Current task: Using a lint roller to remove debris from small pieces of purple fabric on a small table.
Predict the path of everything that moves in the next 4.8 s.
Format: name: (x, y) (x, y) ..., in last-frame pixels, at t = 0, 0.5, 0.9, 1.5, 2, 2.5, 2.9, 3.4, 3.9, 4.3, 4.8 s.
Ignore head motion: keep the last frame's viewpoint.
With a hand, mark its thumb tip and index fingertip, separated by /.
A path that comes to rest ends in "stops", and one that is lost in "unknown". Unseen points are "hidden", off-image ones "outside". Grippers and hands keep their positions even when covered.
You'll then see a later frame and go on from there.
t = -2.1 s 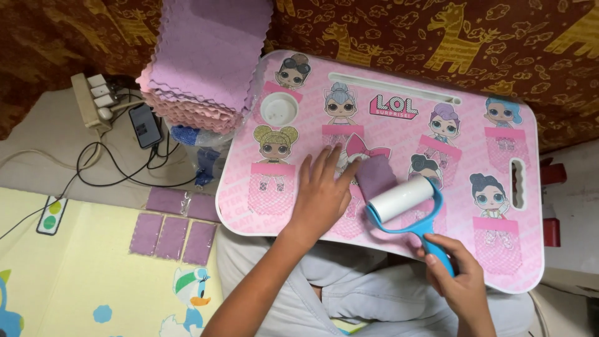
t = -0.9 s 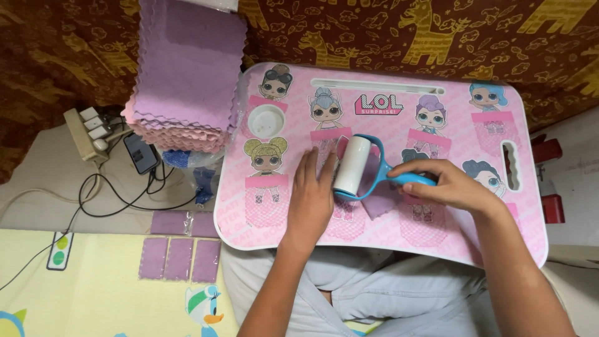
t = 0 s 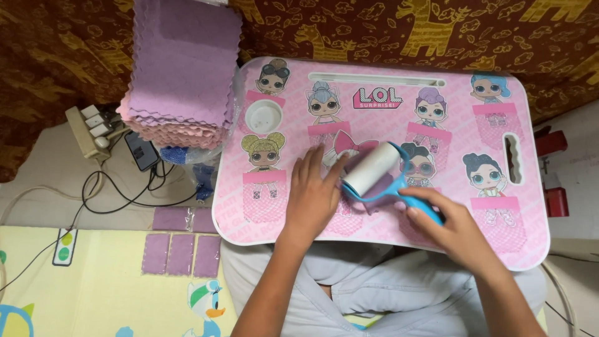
blue lint roller: (384, 183) (391, 190) (401, 207) (382, 179) (396, 205) (381, 166) (391, 171) (393, 195) (384, 181) (395, 205) (374, 174)
right hand: (409, 212)/(401, 192) (407, 225)/(403, 207) (417, 247)/(413, 225) (399, 214)/(394, 193) (419, 244)/(413, 224) (414, 181)/(398, 171) (425, 187)/(410, 179) (416, 228)/(409, 206) (397, 218)/(394, 195) (411, 249)/(409, 223) (406, 198)/(389, 178)

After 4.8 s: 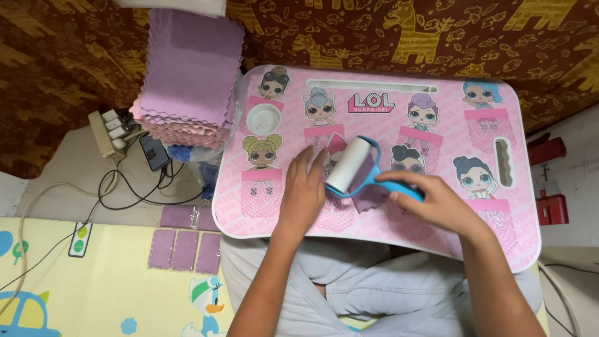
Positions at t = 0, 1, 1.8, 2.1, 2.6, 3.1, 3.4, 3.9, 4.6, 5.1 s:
blue lint roller: (364, 173) (374, 184) outside outside outside stops
clear plastic bag: hidden hidden hidden hidden hidden hidden hidden outside outside (340, 79)
left hand: (315, 178)/(326, 151) (320, 181)/(335, 156) (333, 187)/(348, 163) (332, 187)/(347, 163) (331, 185)/(346, 162) (261, 96)/(268, 68) outside outside outside (325, 143)/(337, 137)
right hand: (393, 195)/(377, 176) (391, 216)/(385, 194) (563, 135)/outside outside (402, 50)/(330, 50) (386, 204)/(385, 177) (397, 189)/(407, 156) (397, 192)/(404, 161) (398, 194)/(404, 163) (415, 201)/(401, 163)

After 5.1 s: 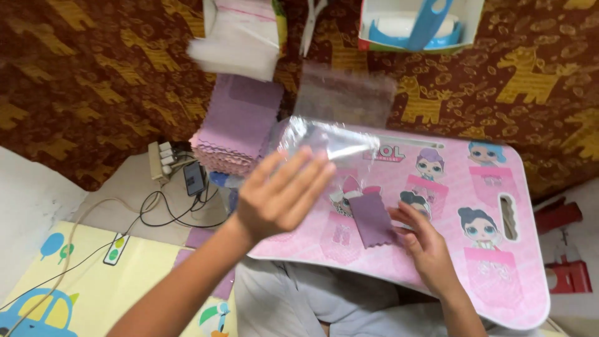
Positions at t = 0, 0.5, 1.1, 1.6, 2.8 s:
folded purple cloth: (373, 220) (373, 220) (373, 220) (373, 220) (442, 202)
clear plastic bag: (339, 126) (377, 213) (374, 224) (365, 223) (377, 230)
left hand: (326, 170)/(334, 166) (373, 257)/(373, 222) (351, 201)/(353, 202) (345, 200)/(347, 201) (366, 211)/(365, 210)
right hand: (407, 235)/(401, 204) (391, 210)/(394, 190) (419, 191)/(408, 181) (386, 206)/(374, 192) (466, 201)/(474, 193)

